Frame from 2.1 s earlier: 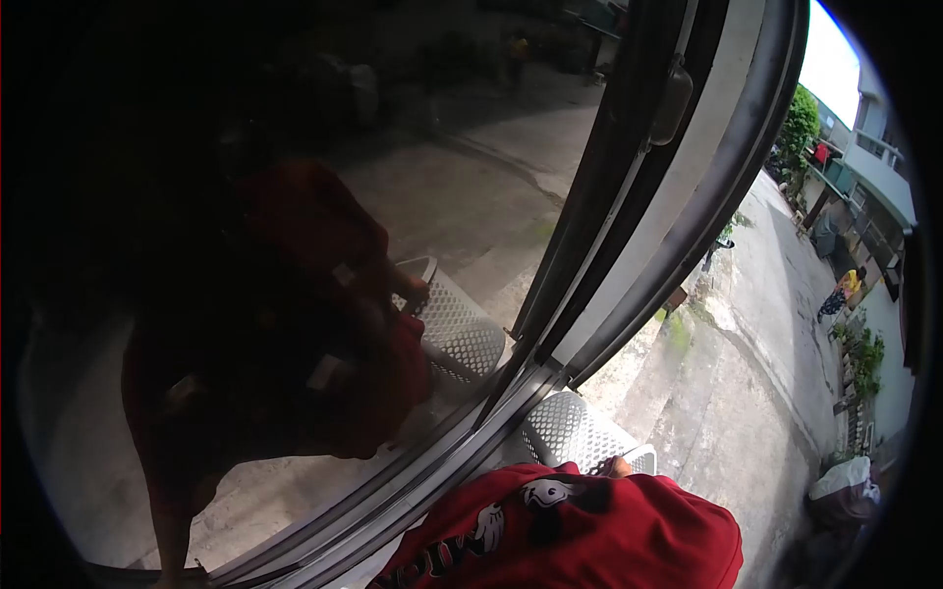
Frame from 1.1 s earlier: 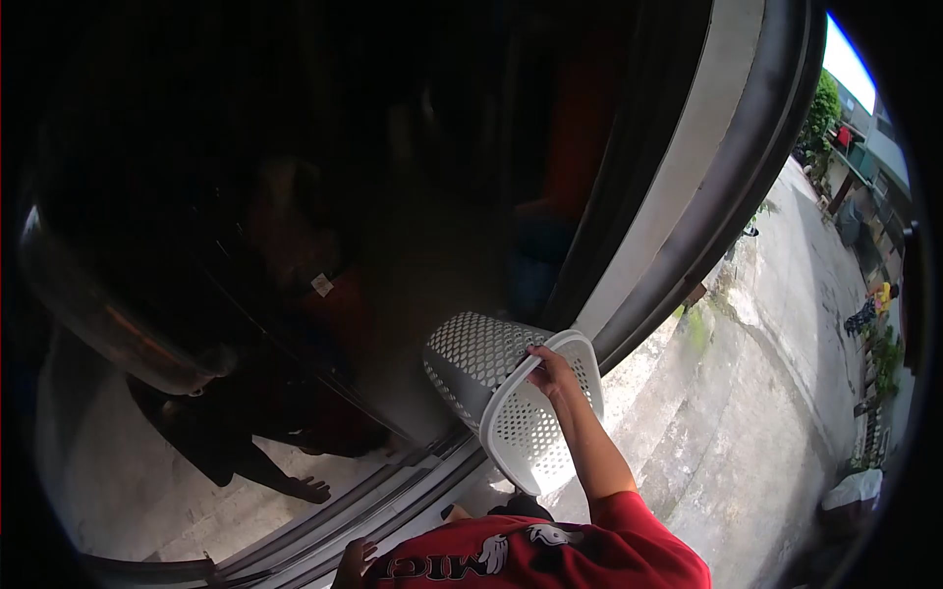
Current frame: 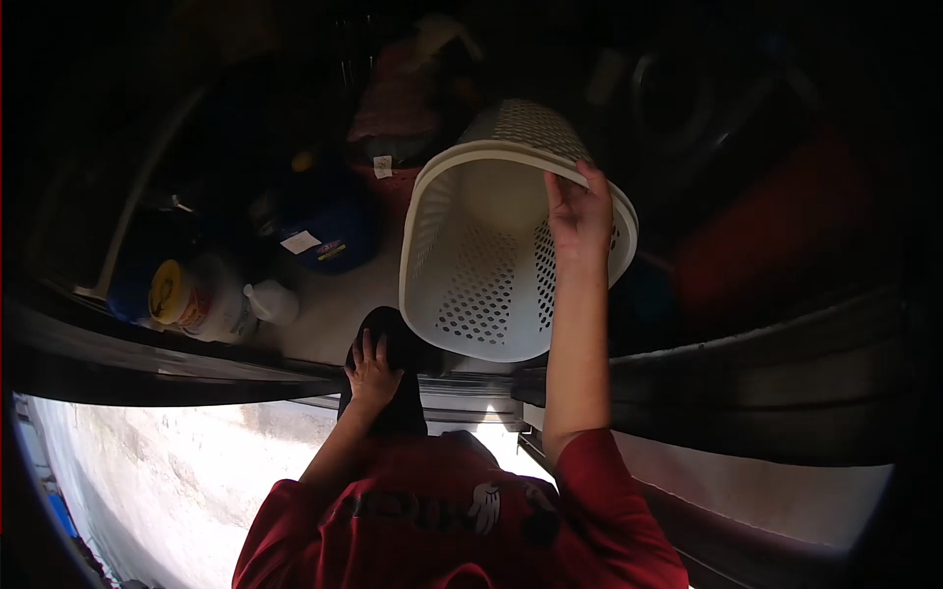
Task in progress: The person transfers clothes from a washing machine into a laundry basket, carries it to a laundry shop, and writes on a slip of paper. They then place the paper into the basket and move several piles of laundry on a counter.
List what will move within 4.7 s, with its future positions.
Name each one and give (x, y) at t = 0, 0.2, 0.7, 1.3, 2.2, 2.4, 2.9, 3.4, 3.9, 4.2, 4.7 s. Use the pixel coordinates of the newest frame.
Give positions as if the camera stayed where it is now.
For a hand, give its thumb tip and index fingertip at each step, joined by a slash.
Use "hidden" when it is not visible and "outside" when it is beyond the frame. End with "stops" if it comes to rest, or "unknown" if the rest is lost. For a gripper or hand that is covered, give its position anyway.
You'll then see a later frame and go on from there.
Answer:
white perforated laundry basket: (508, 236) (517, 178) (541, 85) (600, 76) (628, 143) (619, 149) (605, 156) (618, 140) (608, 93) (601, 102) (598, 114)
round washing machine door: (670, 100) (670, 100) (670, 100) (670, 100) (670, 100) (660, 96) (649, 93) (579, 41) (578, 27) (581, 22) (603, 42)
left hand: (402, 372)/(386, 334) (437, 343)/(425, 298) (480, 203)/(449, 172) (553, 98)/(552, 108) (669, 95)/(673, 98) (685, 120)/(685, 123) (654, 118)/(657, 120) (533, 19)/(528, 19) outside (538, 0)/outside (571, 96)/(557, 105)
right hand: (587, 161)/(581, 159) (550, 126)/(548, 126) (566, 25)/(565, 29) (654, 110)/(683, 111) (618, 144)/(620, 168) (589, 136)/(585, 147) (555, 129)/(553, 139) (597, 150)/(595, 161) (616, 102)/(620, 110) (610, 109)/(617, 122) (616, 129)/(613, 136)

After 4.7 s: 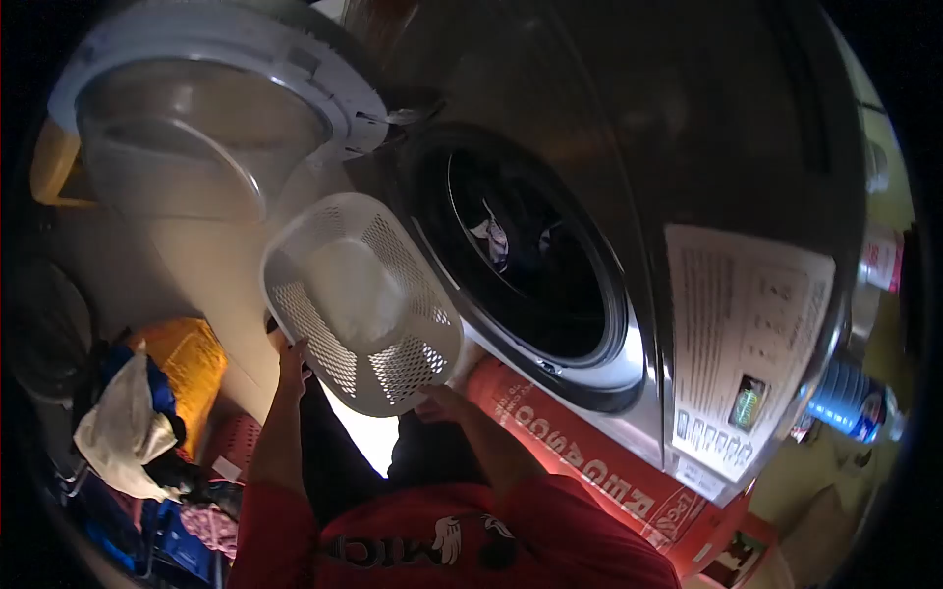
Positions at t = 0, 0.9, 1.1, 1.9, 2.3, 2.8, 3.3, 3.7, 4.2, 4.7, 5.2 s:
white perforated laundry basket: (361, 302) (350, 270) stops
black and charcoal clothes bundle: (501, 243) (519, 239) (524, 240) (350, 226) (356, 233) (356, 233) (356, 268) (324, 233) stops
dark navy clothes bundle: hidden hidden hidden (489, 227) (490, 246) (455, 246) (441, 242) (450, 268) (439, 275) (418, 243) (443, 262)
left hand: (305, 342)/(291, 339) (288, 300)/(275, 296) stops
right hand: (419, 398)/(417, 396) (566, 219)/(583, 214) (580, 232)/(590, 225) (497, 226)/(536, 223) (511, 215)/(522, 216) (435, 234)/(455, 226) (386, 324)/(388, 288) (535, 209)/(531, 210) (495, 285)/(500, 277) (436, 281)/(444, 272) (536, 212)/(530, 210)

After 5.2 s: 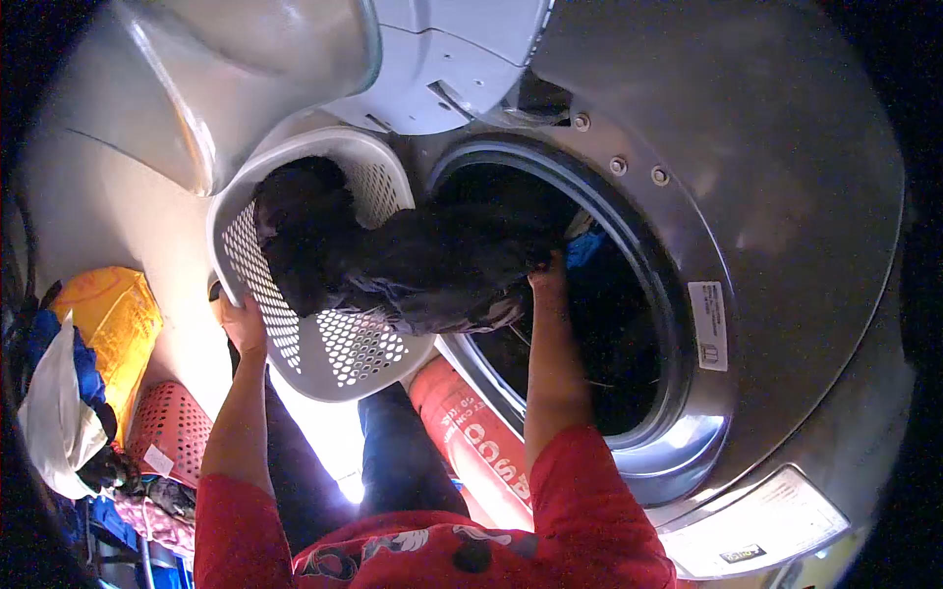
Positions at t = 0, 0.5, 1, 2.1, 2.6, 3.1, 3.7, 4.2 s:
white perforated laundry basket: (320, 265) (324, 265) (315, 255) (319, 265) (316, 269) (308, 246) (319, 264) (324, 259)
dark navy clothes bundle: (435, 268) (404, 269) hidden hidden hidden hidden hidden hidden
blue and olive clothes bundle: (584, 247) (543, 308) (393, 296) (277, 234) (277, 234) (277, 234) hidden hidden
large black garment: hidden hidden (524, 295) (448, 310) (456, 280) (367, 343) (301, 299) hidden
brown plaid garment with pale lining: hidden hidden hidden hidden (564, 279) (564, 279) (431, 269) (400, 285)
right hand: (556, 242)/(549, 238) (493, 356)/(520, 333) (454, 334)/(464, 318) (532, 269)/(537, 263) (463, 340)/(498, 319) (374, 483)/(386, 466) (560, 247)/(568, 245) (351, 338)/(388, 303)

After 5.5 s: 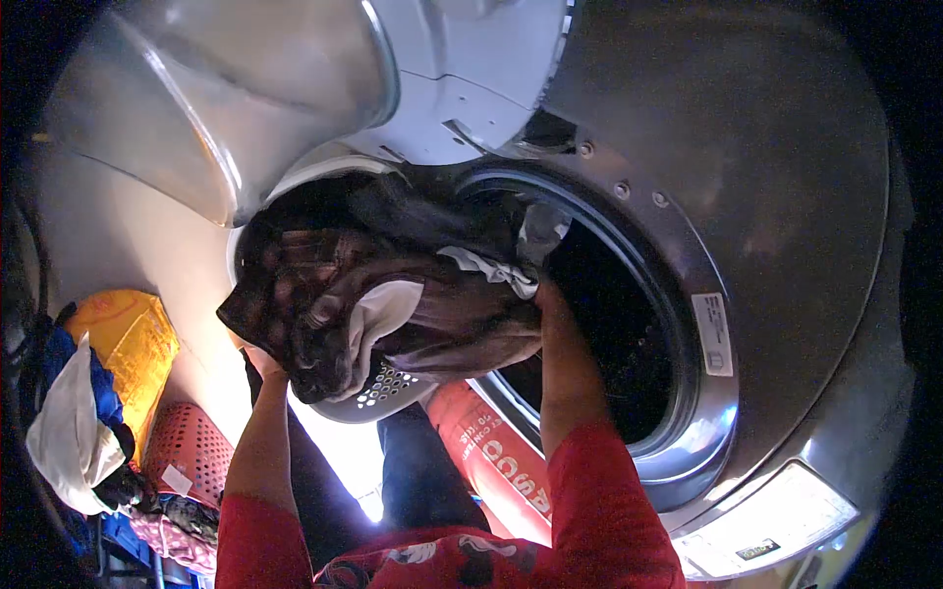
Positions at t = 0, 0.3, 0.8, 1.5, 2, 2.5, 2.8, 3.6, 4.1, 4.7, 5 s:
light gray and black clothes bundle: (494, 250) (475, 295) (402, 244) (412, 251) (440, 288) (318, 270) (319, 280) (366, 267) (402, 217) stops
black garment: hidden hidden hidden hidden hidden hidden (577, 291) (567, 279) (447, 386) (362, 316) (360, 301)
left hand: (255, 324)/(262, 316) (265, 323)/(259, 313) (260, 322)/(246, 311) (262, 321)/(246, 309) (262, 323)/(242, 311) (266, 329)/(249, 316) (275, 337)/(251, 320) (380, 271)/(367, 237) (318, 323)/(321, 294) (312, 338)/(290, 324) (284, 272)/(263, 254)
right hand: (529, 267)/(535, 262) (458, 344)/(472, 310) (302, 263)/(331, 238) (524, 247)/(514, 252) (438, 384)/(439, 360) (307, 312)/(312, 301) (536, 270)/(532, 257) (539, 285)/(551, 276) (439, 506)/(424, 453) (487, 350)/(493, 329) (447, 306)/(464, 298)

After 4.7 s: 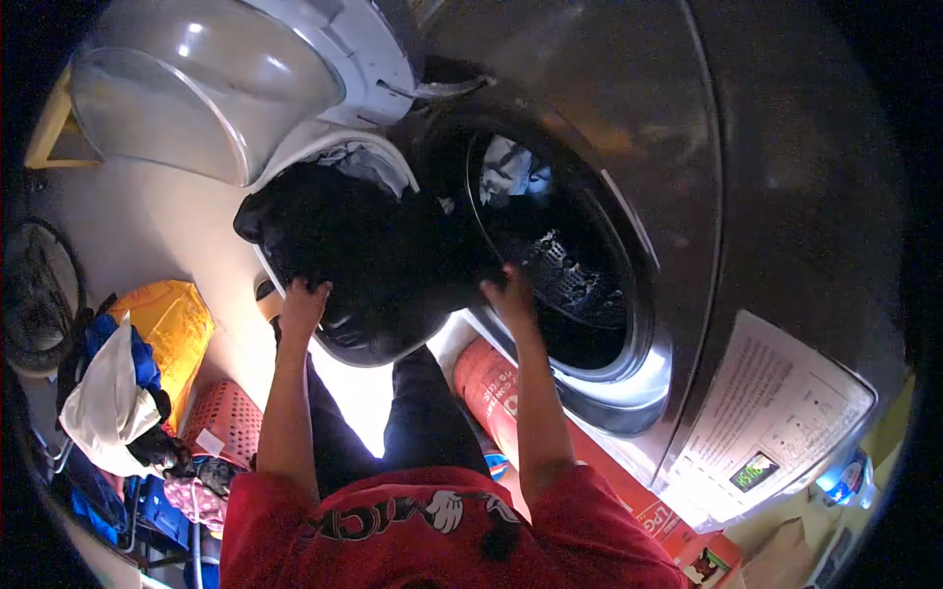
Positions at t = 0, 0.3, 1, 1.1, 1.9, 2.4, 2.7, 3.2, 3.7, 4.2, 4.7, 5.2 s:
black garment: (361, 258) (357, 244) (356, 247) (356, 247) (356, 247) (303, 213) (303, 213) (303, 213) hidden hidden hidden hidden
blue-gray sweatshirt: (511, 172) (511, 172) (511, 172) (520, 170) (507, 223) (344, 415) (330, 380) (354, 250) (340, 235) (347, 247) (362, 235) (349, 236)
white and black clothes bundle: hidden hidden hidden hidden hidden hidden hidden hidden (516, 180) (516, 180) (540, 178) (543, 170)
left hand: (322, 284)/(305, 276) (293, 225)/(275, 212) (367, 249)/(334, 220) unknown
right hand: (477, 284)/(484, 267) (441, 250)/(459, 245) (509, 202)/(502, 197) (539, 192)/(540, 199) (520, 261)/(552, 247) (435, 588)/(427, 582) (429, 517)/(415, 468) (430, 306)/(438, 303) (378, 301)/(402, 267) (420, 301)/(422, 280) (572, 197)/(575, 197) (561, 181)/(561, 181)

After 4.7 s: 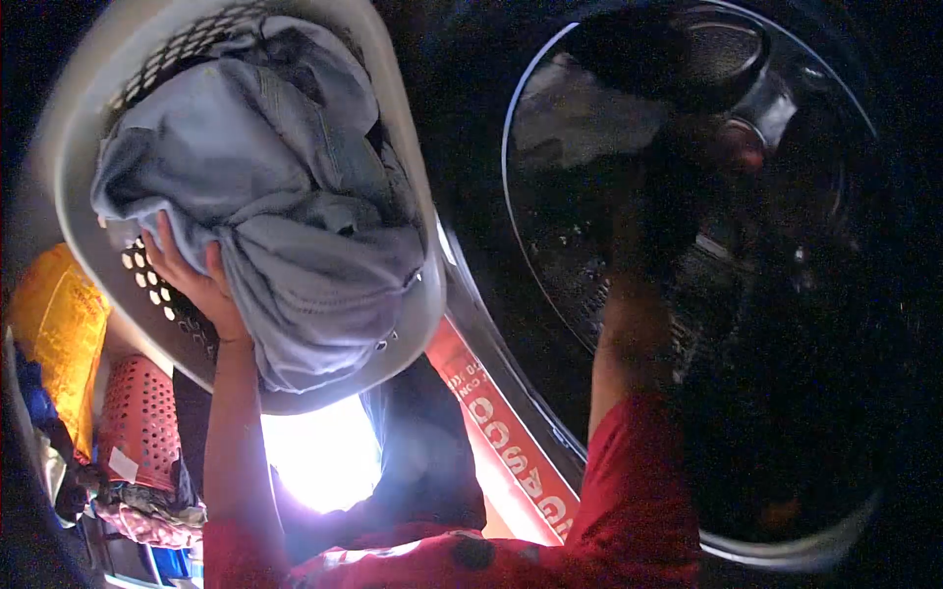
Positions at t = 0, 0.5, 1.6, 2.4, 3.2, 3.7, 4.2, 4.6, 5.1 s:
blue-gray sweatshirt: (265, 206) (249, 194) (153, 93) hidden hidden hidden hidden hidden hidden
white and black clothes bundle: (597, 133) (601, 122) hidden (193, 459) (300, 228) (304, 257) (305, 251) (309, 216) (91, 216)
black and navy garment: hidden hidden hidden (701, 207) (701, 207) (585, 132) (588, 119) (616, 112) hidden
left hand: (212, 235)/(159, 213) (189, 253)/(144, 228) (88, 415)/(108, 325) (116, 310)/(69, 280) (167, 149)/(148, 162) (170, 163)/(151, 175) (179, 161)/(157, 172) (188, 150)/(168, 165) (85, 291)/(134, 229)
right hand: (630, 172)/(629, 171) (618, 144)/(613, 142) outside (431, 357)/(476, 294) (620, 170)/(616, 167) (638, 160)/(644, 156) (628, 109)/(641, 102) (582, 135)/(611, 122) outside

